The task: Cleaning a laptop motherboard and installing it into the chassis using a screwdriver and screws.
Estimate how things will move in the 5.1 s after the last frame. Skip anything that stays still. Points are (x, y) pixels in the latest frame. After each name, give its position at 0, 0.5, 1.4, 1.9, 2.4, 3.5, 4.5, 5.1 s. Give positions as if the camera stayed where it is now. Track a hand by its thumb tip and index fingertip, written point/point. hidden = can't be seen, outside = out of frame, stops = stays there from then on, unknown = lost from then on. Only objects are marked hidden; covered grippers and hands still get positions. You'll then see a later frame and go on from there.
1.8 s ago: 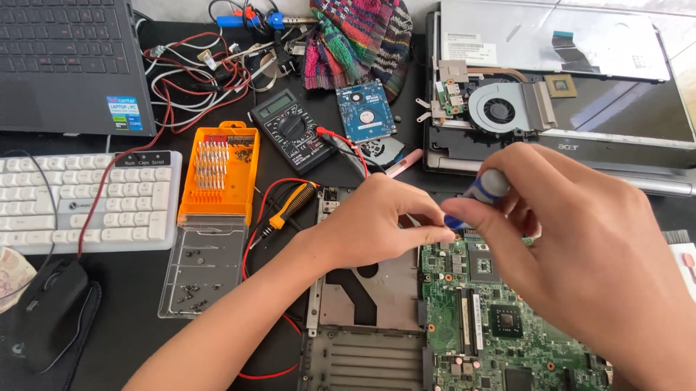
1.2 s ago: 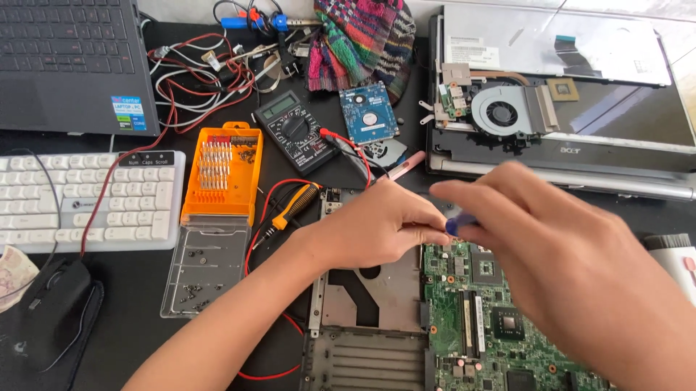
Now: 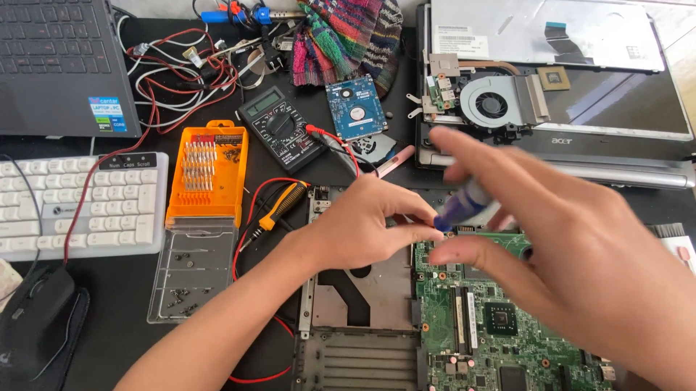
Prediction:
left hand: (438, 234)/(432, 238) (444, 242)/(444, 241) (429, 226)/(433, 235) (444, 237)/(439, 240) (420, 222)/(436, 244) (433, 233)/(423, 238) (436, 232)/(427, 236) (427, 225)/(422, 239)
right hand: (442, 250)/(433, 142) (455, 220)/(442, 179) (440, 242)/(451, 174) (445, 219)/(465, 189) (462, 221)/(444, 200) (426, 223)/(474, 192) (443, 250)/(445, 167) (431, 233)/(452, 188)

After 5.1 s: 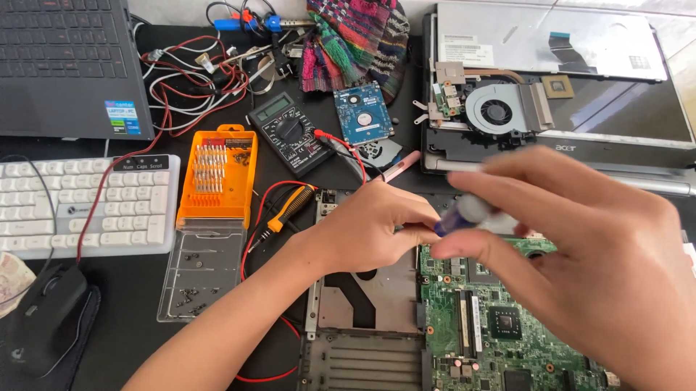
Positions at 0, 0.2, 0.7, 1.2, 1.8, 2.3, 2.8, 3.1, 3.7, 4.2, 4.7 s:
blue and grey screwdriver: (452, 219) (443, 215) (461, 209) (474, 208) (457, 215) (427, 159) (39, 226) (21, 322) (12, 323) stops
left hand: (434, 230)/(429, 243) (434, 229)/(421, 242) (444, 236)/(436, 244) (443, 241)/(438, 242) (438, 235)/(429, 246) (439, 206)/(450, 175) (122, 227)/(113, 214) (60, 302)/(73, 303) (52, 308)/(65, 304) stops
right hand: (440, 237)/(460, 194) (499, 211)/(437, 172) (452, 219)/(506, 196) (462, 214)/(488, 196) (477, 219)/(447, 194) (605, 267)/(562, 80) (458, 236)/(435, 190) (285, 292)/(278, 279) (234, 288)/(234, 302) (235, 286)/(221, 298) (229, 289)/(218, 304)

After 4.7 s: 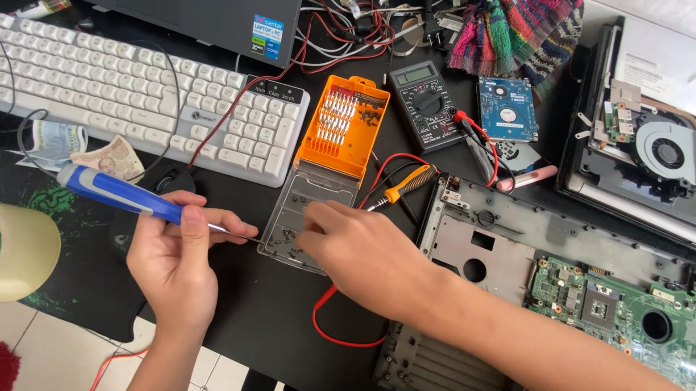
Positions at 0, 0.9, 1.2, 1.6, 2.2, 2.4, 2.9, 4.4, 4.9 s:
blue and grey screwdriver: (158, 206) (150, 205) (150, 205) (151, 204) (152, 205) (151, 206) (152, 204) (156, 204) (169, 230)
left hand: (195, 208)/(201, 205) (178, 204)/(189, 203) (182, 203)/(192, 203) (185, 202)/(196, 202) (185, 203)/(194, 204) (184, 204)/(192, 205) (185, 202)/(195, 202) (188, 202)/(197, 204) (212, 223)/(222, 221)
right hand: (340, 244)/(332, 255) (297, 242)/(290, 260) (287, 240)/(305, 259) (304, 238)/(298, 255) (276, 234)/(287, 247) (299, 229)/(298, 238) (316, 237)/(301, 254) (299, 233)/(299, 249) (498, 328)/(491, 334)

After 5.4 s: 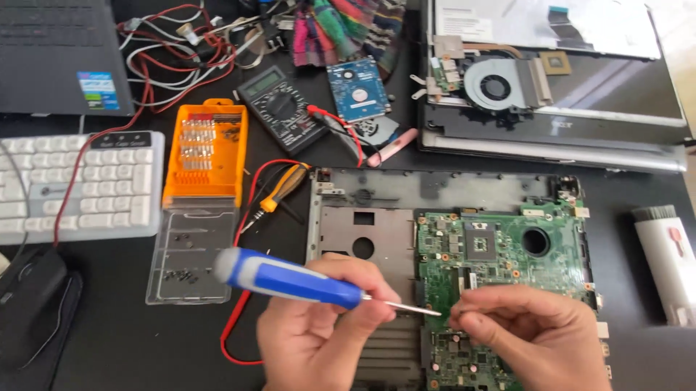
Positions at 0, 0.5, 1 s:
blue and grey screwdriver: (332, 291) (356, 280) (362, 282)
left hand: (378, 297)/(371, 293) (404, 290)/(396, 281) (414, 292)/(406, 286)
right hand: (461, 324)/(459, 303) (451, 330)/(460, 291) (447, 330)/(455, 293)

